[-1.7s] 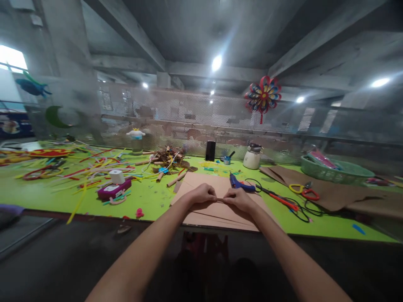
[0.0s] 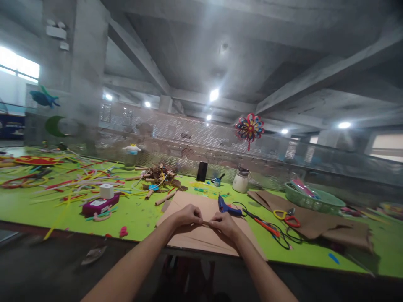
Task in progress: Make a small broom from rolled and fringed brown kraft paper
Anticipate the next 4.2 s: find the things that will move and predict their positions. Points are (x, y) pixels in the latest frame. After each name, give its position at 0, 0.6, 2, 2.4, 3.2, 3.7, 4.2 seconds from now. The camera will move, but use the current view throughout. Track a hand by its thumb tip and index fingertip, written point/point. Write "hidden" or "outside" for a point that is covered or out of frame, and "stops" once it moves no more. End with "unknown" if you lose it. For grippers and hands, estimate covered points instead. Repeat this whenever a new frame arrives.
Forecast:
right hand: (210, 225)/(209, 228) (212, 226)/(211, 228) (205, 220)/(203, 222) (208, 227)/(211, 231) (210, 226)/(208, 230) (215, 227)/(214, 233) (218, 229)/(216, 233)

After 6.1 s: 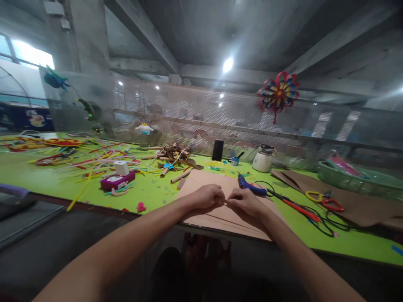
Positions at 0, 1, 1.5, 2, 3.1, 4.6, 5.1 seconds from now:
rolled brown paper tube: (225, 201) (227, 201) (229, 192) (232, 187) (225, 204) stops
left hand: (222, 201)/(224, 203) (222, 198)/(218, 202) (228, 197)/(226, 201) (224, 188)/(223, 192) (222, 202)/(223, 204) (225, 204)/(223, 205) (222, 206)/(219, 209)
right hand: (228, 202)/(228, 204) (233, 203)/(238, 205) (234, 189)/(236, 194) (232, 188)/(235, 192) (231, 206)/(229, 208) (232, 208)/(233, 211) (234, 208)/(236, 212)

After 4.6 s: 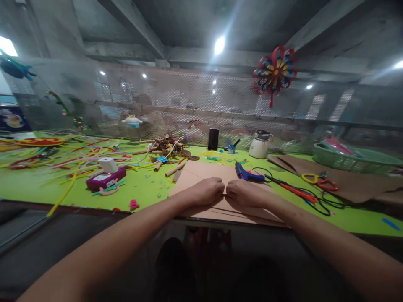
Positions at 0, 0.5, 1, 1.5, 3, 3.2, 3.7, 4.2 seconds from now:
rolled brown paper tube: (225, 195) (224, 195) (225, 196) (226, 196) (225, 189) (226, 188) (229, 186) (228, 179)
left hand: (223, 194)/(220, 196) (219, 198)/(217, 200) (220, 199)/(218, 201) (217, 201)/(216, 204) (231, 189)/(227, 198) (230, 190)/(226, 197) (225, 187)/(226, 194) (222, 183)/(221, 188)
right hand: (230, 198)/(231, 201) (232, 199)/(234, 202) (232, 198)/(235, 201) (235, 204)/(238, 206) (227, 189)/(227, 190) (228, 188)/(229, 189) (236, 183)/(236, 188) (239, 179)/(236, 179)

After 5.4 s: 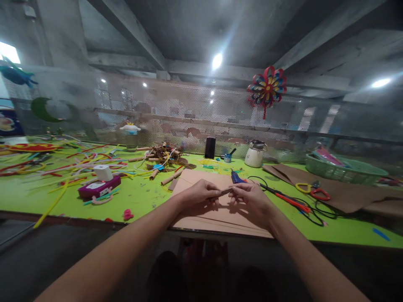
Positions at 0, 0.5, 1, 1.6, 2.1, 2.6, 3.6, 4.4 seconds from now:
rolled brown paper tube: (224, 192) (223, 192) (224, 192) (224, 190) (223, 191) (222, 196) (150, 170) (152, 174)
left hand: (223, 195)/(222, 202) (223, 192)/(220, 201) (222, 189)/(226, 200) (219, 195)/(222, 197) (219, 196)/(222, 192) (219, 201)/(219, 202) (160, 171)/(160, 173) (162, 177)/(162, 175)
right hand: (234, 190)/(229, 190) (234, 190)/(230, 186) (232, 189)/(232, 190) (232, 192)/(230, 187) (230, 193)/(229, 189) (229, 195)/(229, 198) (170, 187)/(166, 188) (169, 182)/(171, 182)

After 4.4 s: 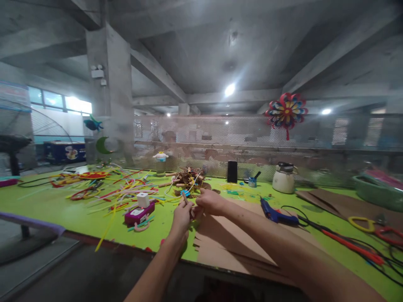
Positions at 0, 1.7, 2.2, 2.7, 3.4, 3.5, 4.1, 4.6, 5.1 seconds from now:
rolled brown paper tube: (186, 200) (206, 198) (209, 197) (202, 189) hidden hidden hidden hidden hidden
small brown kraft paper square: hidden (247, 226) hidden hidden (261, 219) (262, 221) (263, 233) (265, 228) (264, 231)
left hand: (195, 203)/(194, 201) (204, 207)/(201, 209) (204, 209)/(206, 209) (204, 196)/(207, 194) (255, 213)/(249, 218) (255, 212)/(247, 218) (261, 222)/(257, 225) (262, 218)/(262, 216) (264, 214)/(264, 222)
right hand: (200, 208)/(202, 208) (252, 215)/(250, 216) unknown

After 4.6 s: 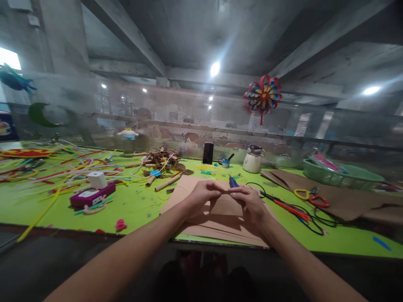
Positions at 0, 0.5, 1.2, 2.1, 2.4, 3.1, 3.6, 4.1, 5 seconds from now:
small brown kraft paper square: (225, 203) (225, 206) (227, 209) (227, 214) (227, 215) (228, 216) (226, 213) stops
right hand: (232, 195)/(230, 191) (230, 197)/(229, 193) (231, 200)/(228, 196) (230, 202)/(229, 200) stops

